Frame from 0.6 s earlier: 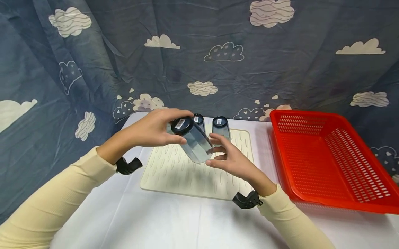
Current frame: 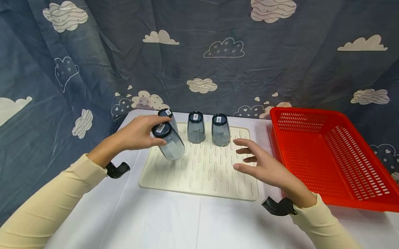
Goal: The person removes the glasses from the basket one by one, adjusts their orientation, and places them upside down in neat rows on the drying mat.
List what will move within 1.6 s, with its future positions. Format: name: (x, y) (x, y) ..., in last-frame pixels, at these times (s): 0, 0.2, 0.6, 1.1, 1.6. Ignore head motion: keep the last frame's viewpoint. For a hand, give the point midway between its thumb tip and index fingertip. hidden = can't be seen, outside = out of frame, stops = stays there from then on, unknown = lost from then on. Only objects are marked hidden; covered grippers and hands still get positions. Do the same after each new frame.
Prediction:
right hand: (238, 153) (250, 156) (281, 157) (298, 152) (297, 153)

